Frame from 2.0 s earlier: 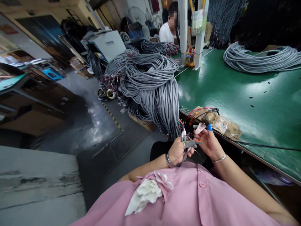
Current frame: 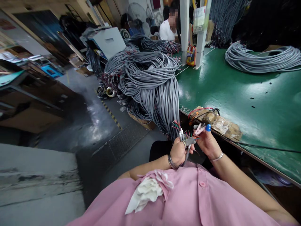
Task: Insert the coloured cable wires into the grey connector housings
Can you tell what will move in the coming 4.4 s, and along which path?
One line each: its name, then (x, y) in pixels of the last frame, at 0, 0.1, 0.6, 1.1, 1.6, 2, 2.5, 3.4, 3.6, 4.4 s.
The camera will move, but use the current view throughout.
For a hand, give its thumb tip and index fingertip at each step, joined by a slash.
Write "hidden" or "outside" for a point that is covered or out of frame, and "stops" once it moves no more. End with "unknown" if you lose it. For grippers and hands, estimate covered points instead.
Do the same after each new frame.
left hand: (193, 138)/(193, 143) (192, 139)/(193, 144) (198, 151)/(195, 156) (194, 146)/(193, 151) (191, 144)/(191, 150) (188, 141)/(186, 143) (187, 141)/(186, 144) (197, 138)/(196, 140) (197, 139)/(196, 142) (194, 136)/(193, 139)
right hand: (208, 125)/(199, 130) (209, 127)/(198, 132) (192, 145)/(193, 147) (193, 144)/(194, 146) (192, 142)/(190, 144) (192, 142)/(192, 143) (200, 137)/(199, 139) (206, 126)/(196, 129) stops

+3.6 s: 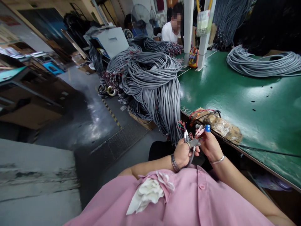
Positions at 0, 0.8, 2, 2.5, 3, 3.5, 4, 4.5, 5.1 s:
grey cable with coloured wire ends: (190, 144) (189, 143) (186, 145) (187, 143) (187, 147) (187, 154) (185, 162) (185, 163) (185, 157)
left hand: (198, 140)/(197, 143) (195, 137)/(194, 139) (192, 139)/(192, 142) (193, 137)/(192, 139) (195, 144)/(193, 145) (195, 154)/(197, 152) (193, 171)/(192, 168) (180, 147)/(183, 145) (190, 149)/(194, 148)
right hand: (207, 127)/(197, 130) (209, 127)/(196, 132) (204, 129)/(200, 132) (205, 127)/(200, 128) (211, 134)/(206, 135) (210, 148)/(208, 145) (184, 160)/(184, 157) (200, 150)/(197, 147) (189, 154)/(190, 159)

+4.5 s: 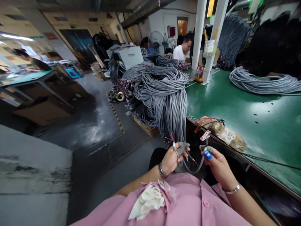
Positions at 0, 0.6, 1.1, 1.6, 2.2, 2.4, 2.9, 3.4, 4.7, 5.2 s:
grey cable with coloured wire ends: (190, 164) (191, 159) (189, 157) (188, 155) (189, 151) (190, 151) (187, 151) (188, 148) (194, 147) (196, 146)
left hand: (186, 148)/(189, 147) (196, 150)/(199, 152) (197, 154)/(195, 157) (195, 151)/(193, 157) (196, 149)/(193, 154) (196, 148)/(193, 154) (192, 144)/(190, 148) (196, 145)/(192, 149) (201, 144)/(198, 147) (203, 142)/(199, 146)
right hand: (205, 153)/(203, 150) (195, 156)/(195, 162) (195, 149)/(195, 150) (197, 148)/(197, 151) (196, 147)/(195, 146) (197, 146)/(197, 148) (199, 146)/(201, 149) (216, 137)/(207, 140) (210, 134)/(205, 137) (212, 132)/(203, 135)

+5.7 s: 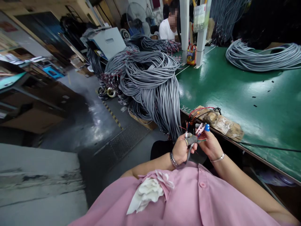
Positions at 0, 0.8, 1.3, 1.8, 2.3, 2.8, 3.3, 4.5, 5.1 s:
grey cable with coloured wire ends: (190, 143) (190, 142) (185, 146) (186, 149) (185, 144) (189, 143) (185, 145) (188, 143) (185, 146)
left hand: (196, 138)/(194, 141) (196, 138)/(194, 141) (193, 144)/(190, 147) (193, 145)/(190, 150) (192, 140)/(189, 144) (196, 139)/(192, 143) (192, 141)/(189, 146) (194, 138)/(191, 142) (192, 141)/(189, 145)

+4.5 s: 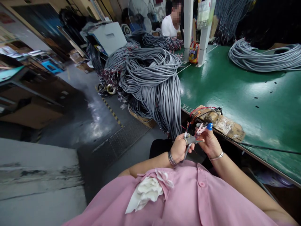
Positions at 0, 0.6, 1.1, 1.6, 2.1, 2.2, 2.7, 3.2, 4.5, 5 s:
grey cable with coloured wire ends: (189, 143) (186, 145) (188, 142) (188, 142) (188, 141) (188, 141) (190, 142) (186, 147) (186, 148) (188, 151)
left hand: (195, 138)/(192, 141) (193, 141)/(190, 144) (194, 137)/(191, 139) (195, 139)/(192, 142) (193, 137)/(191, 139) (194, 137)/(192, 139) (195, 138)/(193, 140) (191, 144)/(189, 147) (191, 145)/(189, 148) (195, 149)/(192, 153)
right hand: (210, 124)/(200, 127) (212, 125)/(201, 128) (208, 126)/(201, 128) (209, 125)/(202, 128) (208, 126)/(201, 129) (207, 127)/(202, 129) (208, 127)/(202, 128) (193, 142)/(194, 142) stops

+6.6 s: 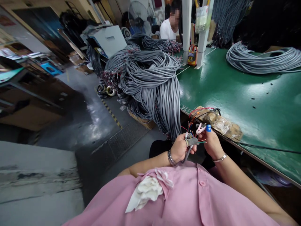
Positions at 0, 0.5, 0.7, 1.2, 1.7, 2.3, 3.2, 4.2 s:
grey cable with coloured wire ends: (190, 144) (191, 145) (191, 144) (190, 146) (191, 144) (189, 146) (191, 143) (191, 152)
left hand: (197, 140)/(195, 143) (198, 140)/(195, 143) (198, 140)/(195, 143) (197, 142)/(194, 146) (198, 139)/(195, 142) (196, 142)/(193, 146) (197, 138)/(194, 141) (199, 151)/(196, 154)
right hand: (208, 127)/(199, 132) (207, 125)/(200, 129) (207, 125)/(200, 128) (207, 126)/(200, 129) (208, 125)/(198, 130) (210, 125)/(200, 129) (205, 125)/(198, 129) (194, 146)/(193, 146)

